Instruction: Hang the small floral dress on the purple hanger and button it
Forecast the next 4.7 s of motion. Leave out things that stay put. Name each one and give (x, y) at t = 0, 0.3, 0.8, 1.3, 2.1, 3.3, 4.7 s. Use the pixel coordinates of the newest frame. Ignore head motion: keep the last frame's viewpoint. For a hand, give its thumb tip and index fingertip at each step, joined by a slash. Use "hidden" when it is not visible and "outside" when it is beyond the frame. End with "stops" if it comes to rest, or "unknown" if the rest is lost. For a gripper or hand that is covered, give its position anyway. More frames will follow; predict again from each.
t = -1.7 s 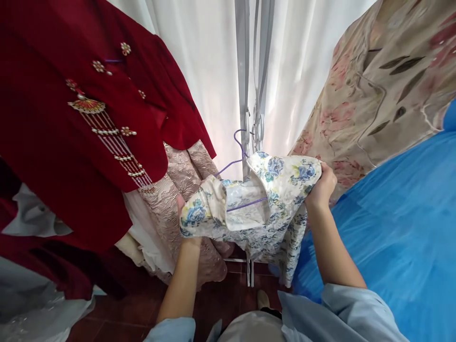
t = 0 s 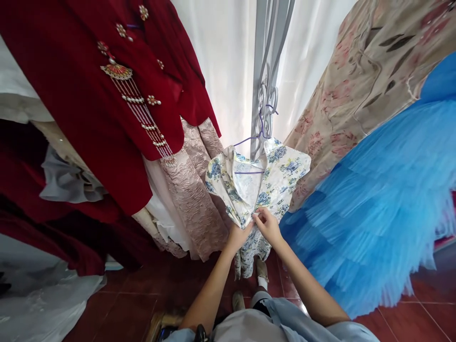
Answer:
small white and blue floral dress: (256, 195) (255, 195) (249, 192) (249, 189) (259, 189) (249, 246) (234, 203)
left hand: (252, 222)/(251, 211) (251, 223)/(251, 213) (248, 220)/(247, 210) (223, 191)/(213, 183) (273, 147)/(271, 151) (270, 210)/(268, 212) (216, 199)/(218, 196)
right hand: (253, 215)/(255, 214) (253, 219)/(256, 225) (258, 150)/(259, 154) (266, 140)/(267, 144) (268, 155)/(270, 164) unknown

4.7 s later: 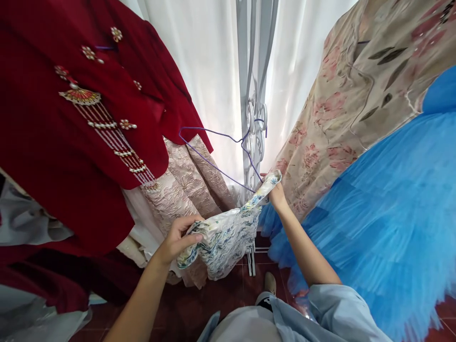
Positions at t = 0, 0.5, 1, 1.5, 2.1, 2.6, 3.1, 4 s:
small white and blue floral dress: (227, 236) (232, 221) (240, 198) (258, 214) (234, 250) (240, 274) (247, 300) (247, 210)
purple wire hanger: (232, 155) (232, 155) (232, 155) (259, 164) (223, 224) (243, 245) (264, 267) (258, 171)
left hand: (203, 237)/(206, 232) (183, 206)/(188, 205) (221, 144)/(223, 133) (215, 167)/(210, 176) (178, 216)/(177, 224) unknown
right hand: (267, 182)/(263, 181) (277, 172)/(274, 177) (285, 166)/(289, 176) (297, 162)/(299, 169) (261, 224)/(274, 230) (250, 284)/(248, 269) (268, 228)/(273, 238) unknown

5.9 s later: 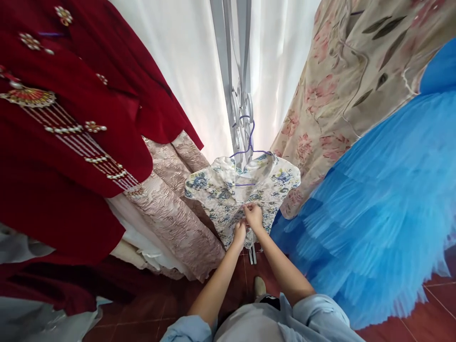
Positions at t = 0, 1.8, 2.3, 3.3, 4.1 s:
small white and blue floral dress: (244, 198) (241, 201) (245, 206) (233, 218) (260, 260)
left hand: (247, 218)/(249, 221) (251, 221)/(250, 235) (254, 167)/(257, 171) (172, 168)/(175, 179) (257, 263)/(255, 255)
right hand: (245, 205)/(245, 208) (243, 165)/(240, 172) (247, 172)/(250, 186) (251, 231)/(248, 235) (272, 234)/(267, 236)

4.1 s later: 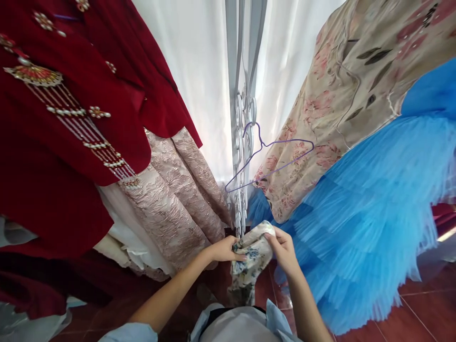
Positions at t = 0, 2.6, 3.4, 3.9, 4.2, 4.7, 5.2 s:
small white and blue floral dress: (251, 258) (243, 201) (231, 232) (219, 261) (238, 224) (237, 216) (242, 211)
purple wire hanger: (269, 158) (253, 160) (235, 187) (220, 208) (232, 168) (240, 163) (240, 163)
left hand: (248, 262)/(246, 254) (197, 168)/(208, 172) unknown
right hand: (264, 233)/(259, 235) (301, 175)/(288, 178) (276, 290)/(244, 247) (240, 193)/(238, 192) (249, 153)/(249, 154) (264, 205)/(267, 199) (242, 240)/(242, 243)

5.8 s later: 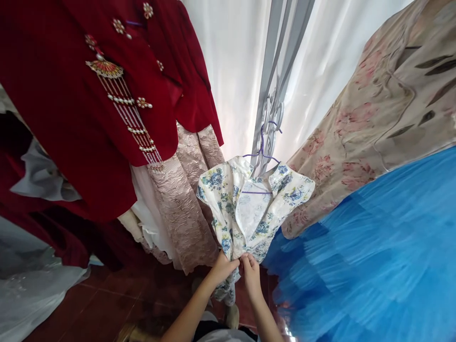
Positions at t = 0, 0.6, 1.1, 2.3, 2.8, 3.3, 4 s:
small white and blue floral dress: (249, 217) (247, 212) (240, 200) (250, 201) (259, 220) (258, 276) (269, 259)
left hand: (242, 258)/(242, 242) (241, 253)/(240, 237) (211, 206)/(207, 200) (221, 141)/(226, 143) (241, 203)/(243, 211) (255, 245)/(262, 259) (213, 231)/(213, 235)
right hand: (243, 252)/(244, 266) (255, 180)/(251, 189) (256, 167)/(254, 174) (243, 230)/(243, 235) (234, 241)/(240, 224) (266, 260)/(267, 253) (306, 240)/(301, 228)

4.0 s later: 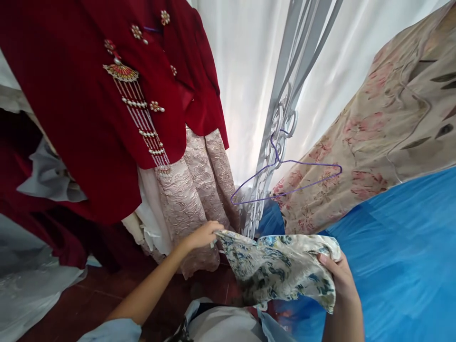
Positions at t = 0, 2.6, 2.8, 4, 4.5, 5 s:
small white and blue floral dress: (278, 268) (262, 227) (274, 229) (228, 246) (256, 234) (263, 235)
left hand: (219, 236)/(218, 240) (212, 214)/(213, 211) (240, 177)/(237, 161) unknown
right hand: (317, 251)/(310, 237) (284, 249)/(269, 245) (290, 257)/(275, 250) (304, 238)/(305, 233) (347, 223)/(332, 227) (327, 234)/(331, 231)

